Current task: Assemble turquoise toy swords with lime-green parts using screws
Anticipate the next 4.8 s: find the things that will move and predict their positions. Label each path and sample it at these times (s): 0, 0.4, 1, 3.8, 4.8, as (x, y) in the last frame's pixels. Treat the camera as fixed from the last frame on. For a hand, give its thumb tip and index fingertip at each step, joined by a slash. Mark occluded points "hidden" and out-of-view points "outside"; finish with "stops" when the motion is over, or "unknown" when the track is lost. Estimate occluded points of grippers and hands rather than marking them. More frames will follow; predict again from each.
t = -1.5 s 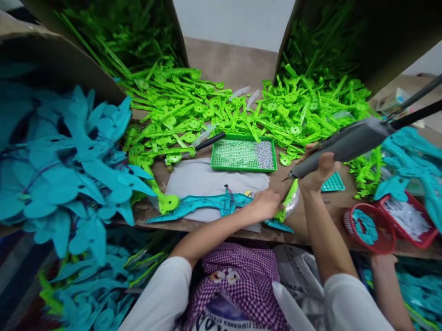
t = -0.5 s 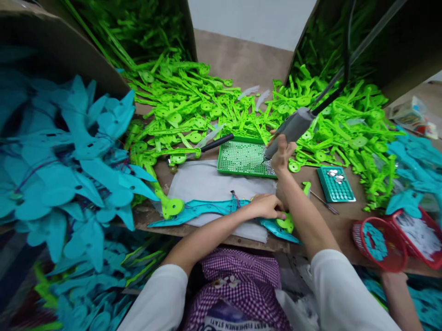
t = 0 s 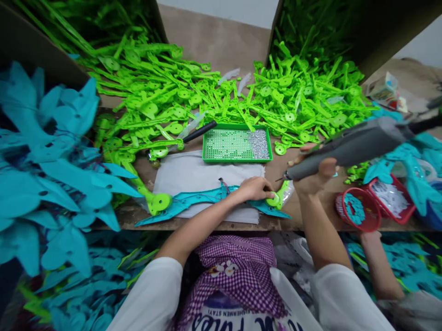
grey electric screwdriver: (352, 147) (367, 204) (356, 201) (281, 126) (281, 126)
turquoise sword half with lime-green parts: (213, 196) (213, 196) (213, 196) (225, 204) (224, 208)
left hand: (274, 198)/(274, 195) (276, 198)/(274, 195) (276, 198)/(274, 196) (227, 190)/(232, 186) (252, 193)/(251, 179)
right hand: (334, 161)/(305, 153) (341, 218)/(311, 192) (318, 209)/(303, 191) (268, 177)/(283, 158) (230, 220)/(226, 216)

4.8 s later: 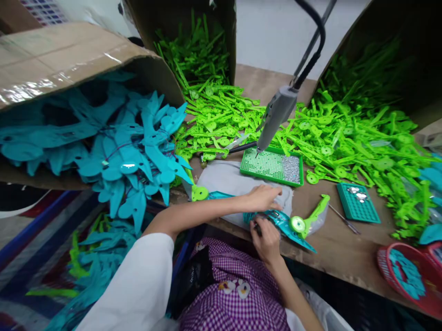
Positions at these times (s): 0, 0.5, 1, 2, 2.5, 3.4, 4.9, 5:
turquoise sword half with lime-green parts: (252, 211) (255, 210) (249, 206) (244, 201) (255, 203) (250, 203) (247, 201) (246, 201)
left hand: (280, 208)/(281, 195) (268, 207)/(268, 207) (267, 199)/(268, 199) (258, 208)/(258, 207) (261, 209)/(260, 212) (258, 204)/(257, 203) stops
right hand: (254, 226)/(251, 221) (258, 224)/(256, 221) (266, 207)/(264, 205) (255, 192)/(253, 191) (278, 192)/(274, 188) (249, 220)/(251, 214) (261, 199)/(258, 199) (261, 198)/(258, 199)

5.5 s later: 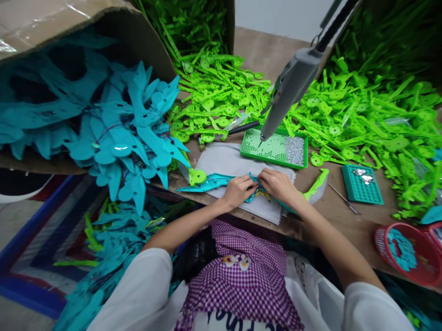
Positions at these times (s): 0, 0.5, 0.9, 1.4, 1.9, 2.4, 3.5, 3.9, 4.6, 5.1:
left hand: (257, 187)/(256, 187) (255, 191)/(258, 189) (264, 190)/(258, 189) (262, 183)/(257, 186) (260, 203)/(261, 189) (256, 202)/(259, 188) (256, 200)/(259, 187) (258, 202)/(259, 188) (267, 186)/(270, 188) (266, 187)/(270, 188)
right hand: (260, 181)/(259, 181) (259, 182)/(261, 182) (260, 181)/(263, 182) (261, 184)/(260, 183) (265, 183)/(262, 180) (277, 196)/(277, 194) (287, 195)/(285, 196) (284, 190)/(283, 192) (282, 186)/(281, 188) (279, 185)/(281, 188)

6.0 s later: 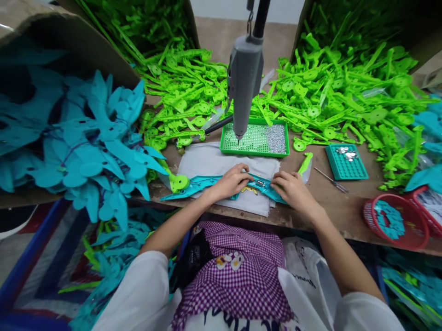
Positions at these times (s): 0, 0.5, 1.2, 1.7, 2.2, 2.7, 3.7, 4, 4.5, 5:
left hand: (248, 181)/(254, 181) (248, 181)/(254, 181) (246, 181)/(252, 180) (246, 181)/(249, 182) (238, 189)/(247, 183) (241, 194)/(247, 181) (238, 193)/(243, 186) (238, 192)/(244, 185) (240, 191)/(245, 184) (239, 193)/(243, 188)
right hand: (270, 185)/(268, 184) (266, 197)/(261, 186) (269, 200)/(259, 189) (268, 199)/(260, 188) (267, 197)/(260, 186) (272, 170)/(265, 163) (343, 156)/(339, 147) outside outside outside

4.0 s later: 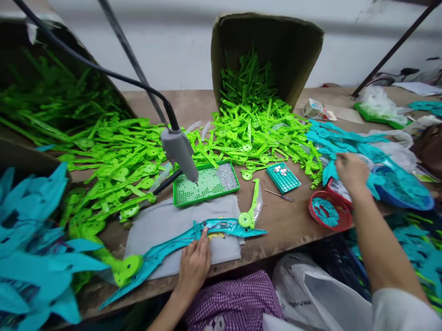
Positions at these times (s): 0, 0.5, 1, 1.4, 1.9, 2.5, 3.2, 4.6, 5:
turquoise sword cover half: hidden (384, 157) (347, 153) (277, 216) (220, 220) (215, 216) stops
left hand: (206, 247)/(211, 236) (208, 245)/(211, 235) (207, 247)/(211, 240) (207, 248)/(209, 231) (209, 246)/(204, 230) (209, 244)/(204, 227) (210, 242)/(209, 225) stops
right hand: (333, 161)/(335, 159) (346, 167)/(363, 168) (352, 193)/(369, 184) (306, 217)/(309, 218) (252, 215)/(249, 209) (330, 187)/(331, 187) unknown

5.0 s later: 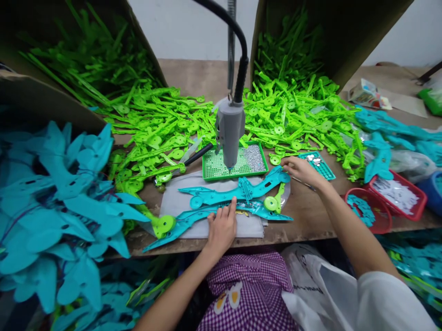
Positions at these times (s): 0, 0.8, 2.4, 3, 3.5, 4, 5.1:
left hand: (232, 215)/(235, 198) (232, 214)/(235, 197) (237, 221)/(236, 203) (234, 222)/(235, 204) (235, 219)/(237, 210) stops

